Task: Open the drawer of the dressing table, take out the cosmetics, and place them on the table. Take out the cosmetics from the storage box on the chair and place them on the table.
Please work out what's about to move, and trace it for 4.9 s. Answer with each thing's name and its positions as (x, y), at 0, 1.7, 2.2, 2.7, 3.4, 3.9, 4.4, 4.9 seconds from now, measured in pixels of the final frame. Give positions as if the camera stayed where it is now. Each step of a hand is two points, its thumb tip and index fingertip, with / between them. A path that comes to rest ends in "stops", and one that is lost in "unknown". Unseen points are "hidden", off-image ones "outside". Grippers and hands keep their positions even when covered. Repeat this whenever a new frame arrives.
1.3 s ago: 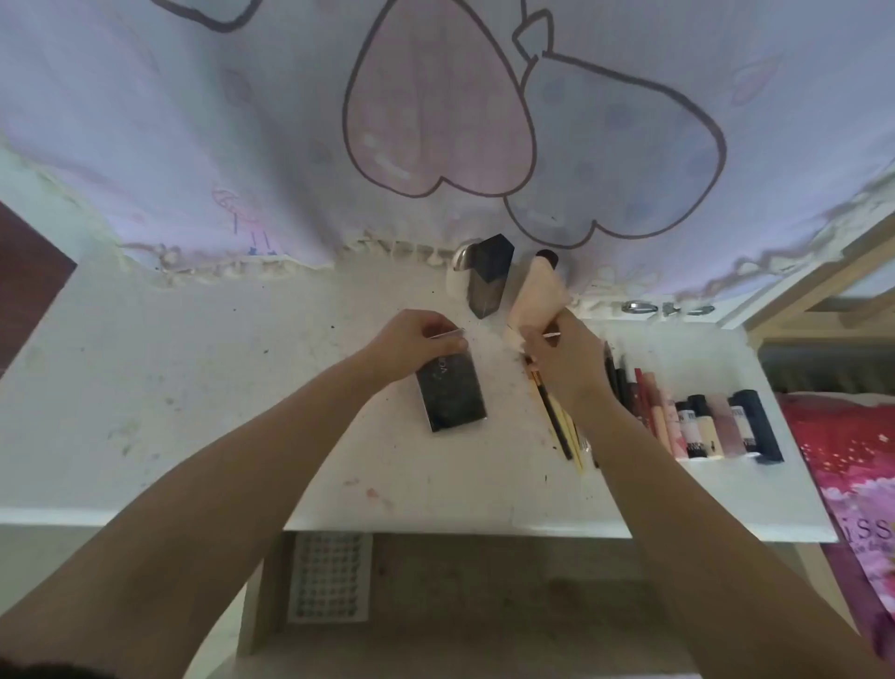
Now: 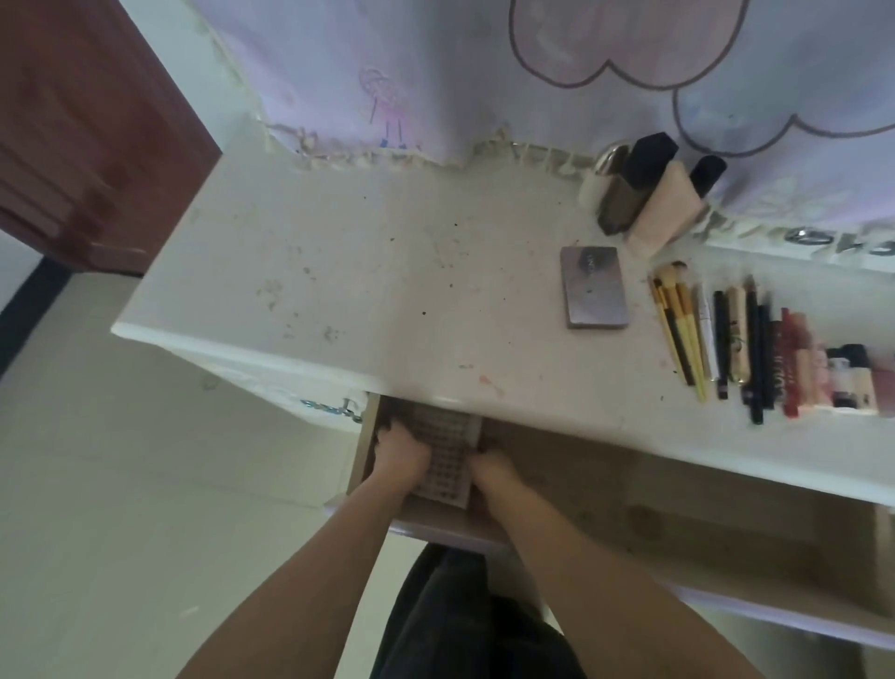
clear false eyelash tray: (443, 454) (524, 300) stops
lilac dressing table drawer: (629, 553) (629, 553) (630, 586) (651, 584) (663, 497) (729, 565) stops
left hand: (412, 447)/(395, 422) (473, 370)/(461, 348) (444, 524)/(442, 533) (463, 457)/(439, 469) (476, 404)/(477, 409) (693, 330)/(677, 323) (779, 484)/(749, 437) outside
right hand: (460, 450)/(455, 453) (607, 401)/(595, 396) (706, 581)/(680, 594) (806, 546)/(752, 567) (807, 454)/(724, 473) (822, 358)/(808, 349) (859, 509)/outside outside

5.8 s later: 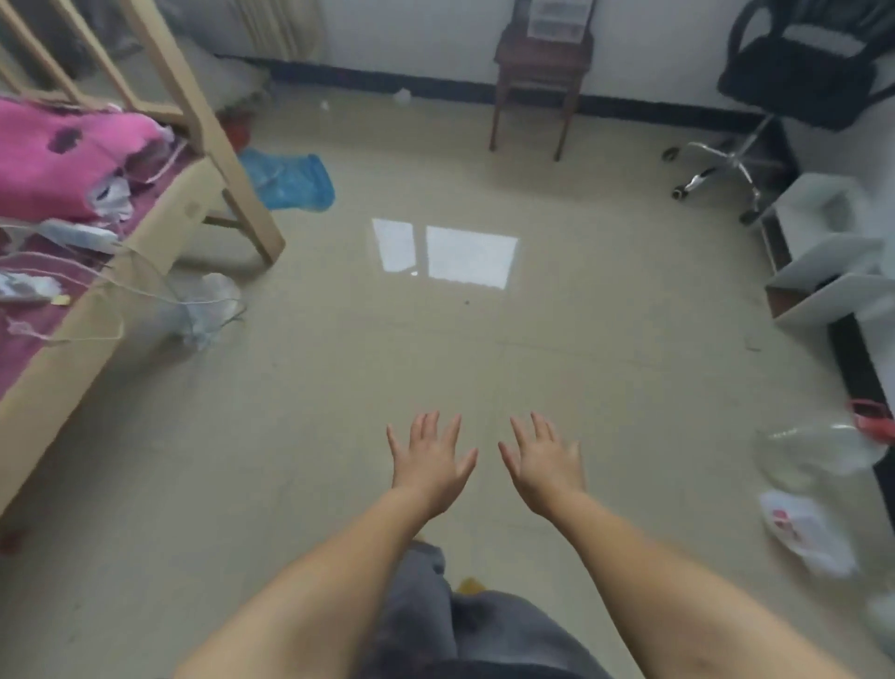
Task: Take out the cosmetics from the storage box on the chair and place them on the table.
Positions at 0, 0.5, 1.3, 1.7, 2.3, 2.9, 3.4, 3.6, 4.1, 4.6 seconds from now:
left hand: (473, 445)/(454, 409) (515, 287)/(506, 267) (585, 102)/(573, 105) (569, 43)/(559, 47) outside outside outside outside outside outside
right hand: (502, 441)/(514, 413) (550, 292)/(560, 288) (624, 107)/(630, 117) (604, 44)/(608, 52) outside outside outside outside outside outside

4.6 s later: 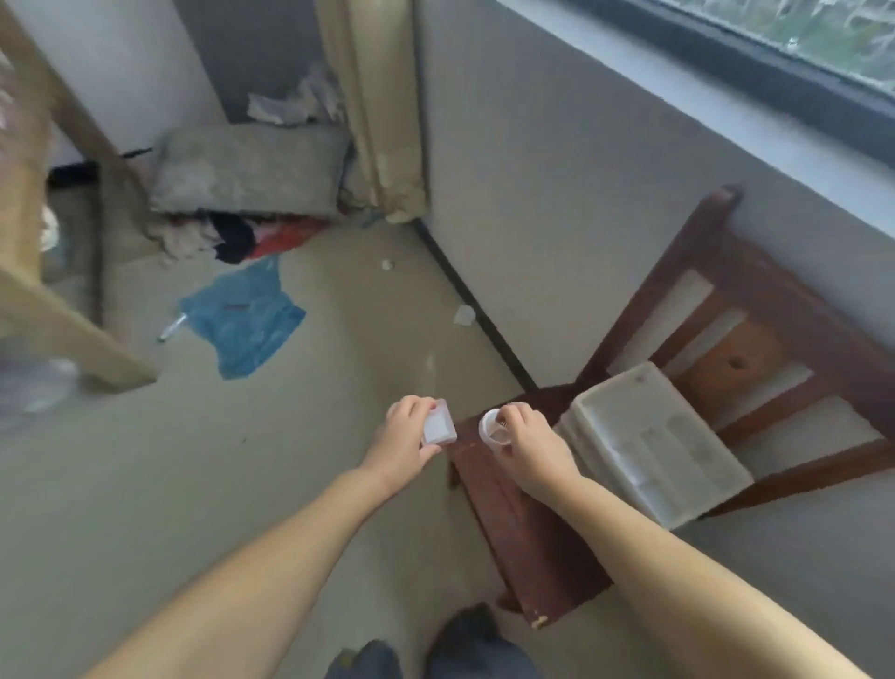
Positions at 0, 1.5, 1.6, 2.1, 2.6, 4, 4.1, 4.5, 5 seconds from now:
small round cosmetic jar: (495, 428) outside outside hidden hidden hidden hidden hidden hidden
right hand: (493, 437)/(501, 417) outside unknown

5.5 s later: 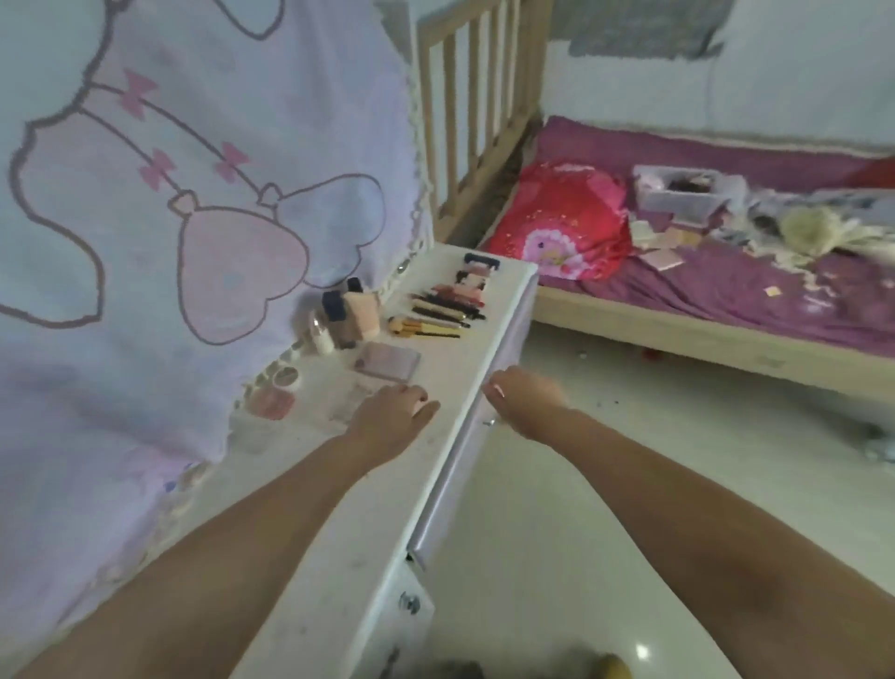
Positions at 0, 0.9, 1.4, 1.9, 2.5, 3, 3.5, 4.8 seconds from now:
left hand: (434, 398)/(424, 399) outside unknown

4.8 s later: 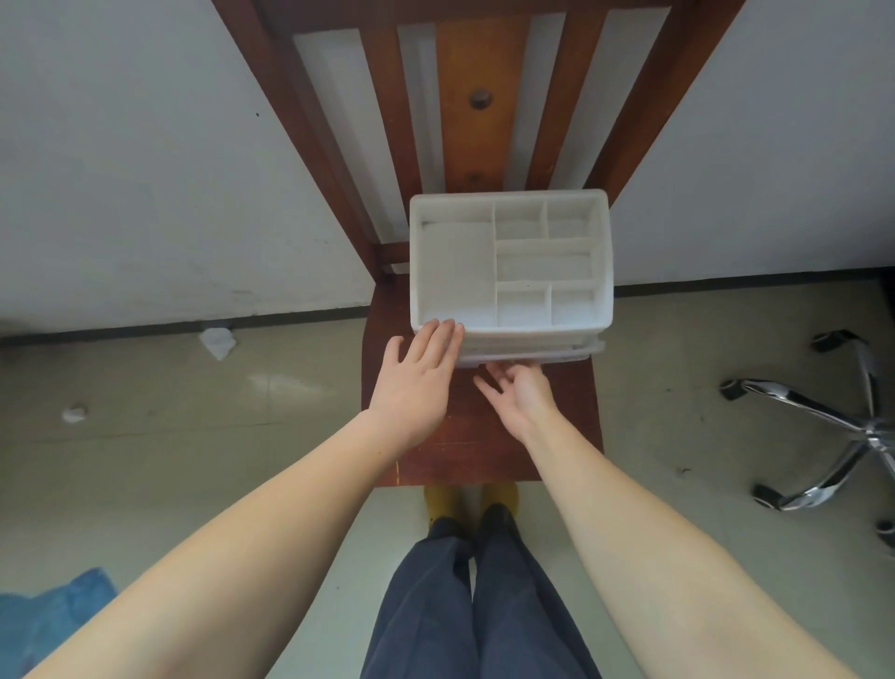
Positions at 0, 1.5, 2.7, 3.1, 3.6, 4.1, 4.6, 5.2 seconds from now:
clear plastic storage box drawer: (506, 358) (503, 392) (506, 393) (505, 359) (478, 387) hidden hidden hidden
rounded pink makeup case: hidden hidden (470, 475) (476, 401) (419, 384) (255, 614) outside hidden
clear square eyeshadow case: hidden hidden (537, 466) (541, 391) (518, 350) (341, 495) outside hidden
left hand: (433, 374)/(455, 317) (451, 382)/(469, 337) (477, 496)/(461, 423) (483, 423)/(466, 342) (435, 408)/(412, 331) (310, 573)/(212, 528) outside unknown
right hand: (501, 381)/(504, 345) (515, 372)/(515, 338) (531, 485)/(544, 420) (534, 406)/(547, 342) (522, 372)/(529, 321) (381, 479)/(336, 437) outside unknown

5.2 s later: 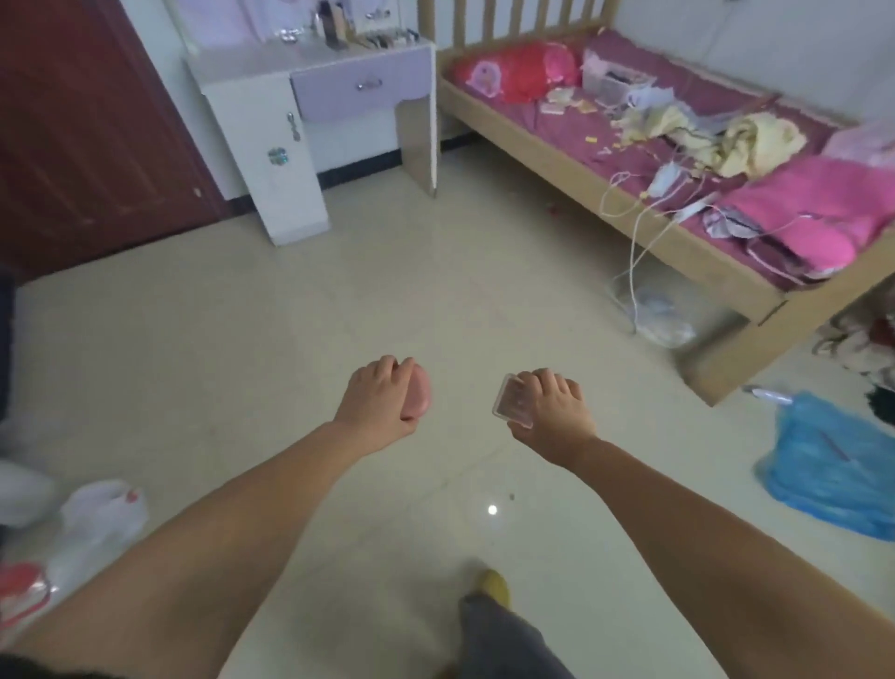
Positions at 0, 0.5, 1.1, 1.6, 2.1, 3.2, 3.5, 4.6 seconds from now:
rounded pink makeup case: (415, 392) (281, 247) (206, 128) (244, 64) (251, 37) (248, 17) (248, 17) hidden
clear square eyeshadow case: (513, 400) (354, 245) (264, 132) (288, 73) (280, 43) (273, 31) (273, 31) hidden
left hand: (414, 416)/(408, 366) (289, 272)/(275, 242) (213, 150)/(207, 128) (250, 81)/(243, 63) (256, 52)/(251, 38) (267, 23)/(267, 18) (294, 3)/(304, 4) (240, 197)/(267, 205)
right hand: (509, 420)/(520, 378) (357, 259)/(358, 235) (268, 146)/(271, 129) (292, 89)/(294, 78) (282, 51)/(283, 40) (277, 13)/(283, 14) (306, 11)/(318, 4) (199, 223)/(207, 244)

